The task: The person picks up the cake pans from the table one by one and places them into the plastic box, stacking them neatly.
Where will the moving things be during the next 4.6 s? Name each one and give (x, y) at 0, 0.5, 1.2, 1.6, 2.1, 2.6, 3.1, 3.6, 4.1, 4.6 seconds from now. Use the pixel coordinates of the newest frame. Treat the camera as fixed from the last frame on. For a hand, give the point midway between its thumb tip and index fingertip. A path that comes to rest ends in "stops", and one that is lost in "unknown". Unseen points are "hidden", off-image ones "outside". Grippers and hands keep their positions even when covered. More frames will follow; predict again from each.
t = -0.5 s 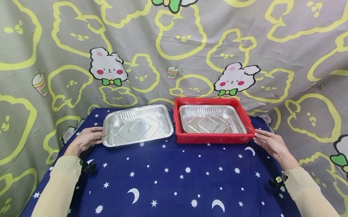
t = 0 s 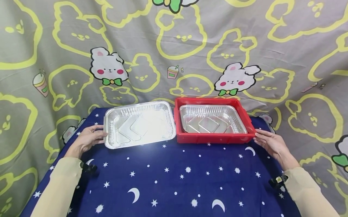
rectangular aluminum foil cake pan: (140, 125) (138, 122) (130, 111) (132, 106) (140, 103) (152, 103) (162, 104) (176, 106) (188, 107) (198, 109)
left hand: (107, 131) (103, 127) (94, 119) (93, 113) (100, 110) (114, 108) (125, 108) (140, 109) (153, 110) (164, 110)

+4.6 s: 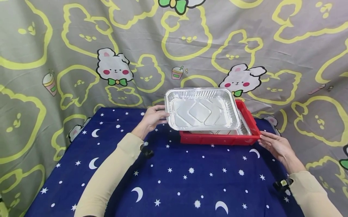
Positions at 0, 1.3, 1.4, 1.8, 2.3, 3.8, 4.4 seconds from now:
rectangular aluminum foil cake pan: (202, 110) (215, 116) (215, 117) (216, 117) (216, 118) (215, 121) (215, 121)
left hand: (168, 111) (186, 114) (187, 114) (188, 115) (188, 116) (184, 117) (177, 119)

